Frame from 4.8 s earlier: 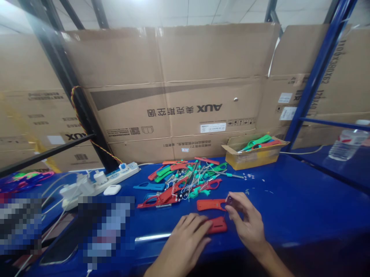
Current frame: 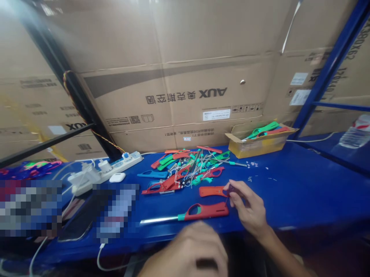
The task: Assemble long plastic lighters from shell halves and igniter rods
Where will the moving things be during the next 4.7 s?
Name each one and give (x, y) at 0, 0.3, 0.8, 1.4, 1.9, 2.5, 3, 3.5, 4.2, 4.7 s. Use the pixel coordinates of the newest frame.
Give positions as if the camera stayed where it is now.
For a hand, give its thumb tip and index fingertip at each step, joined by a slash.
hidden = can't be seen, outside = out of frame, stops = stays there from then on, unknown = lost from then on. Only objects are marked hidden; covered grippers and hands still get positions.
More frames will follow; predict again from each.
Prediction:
left hand: outside (210, 218)/(211, 205) (209, 219)/(212, 209) (210, 222)/(215, 212) stops
right hand: (232, 194)/(228, 182) (234, 193)/(230, 180) (231, 192)/(229, 181) (236, 192)/(233, 181) (234, 193)/(233, 181) (233, 193)/(232, 184) (235, 192)/(234, 181) (231, 193)/(235, 184) stops

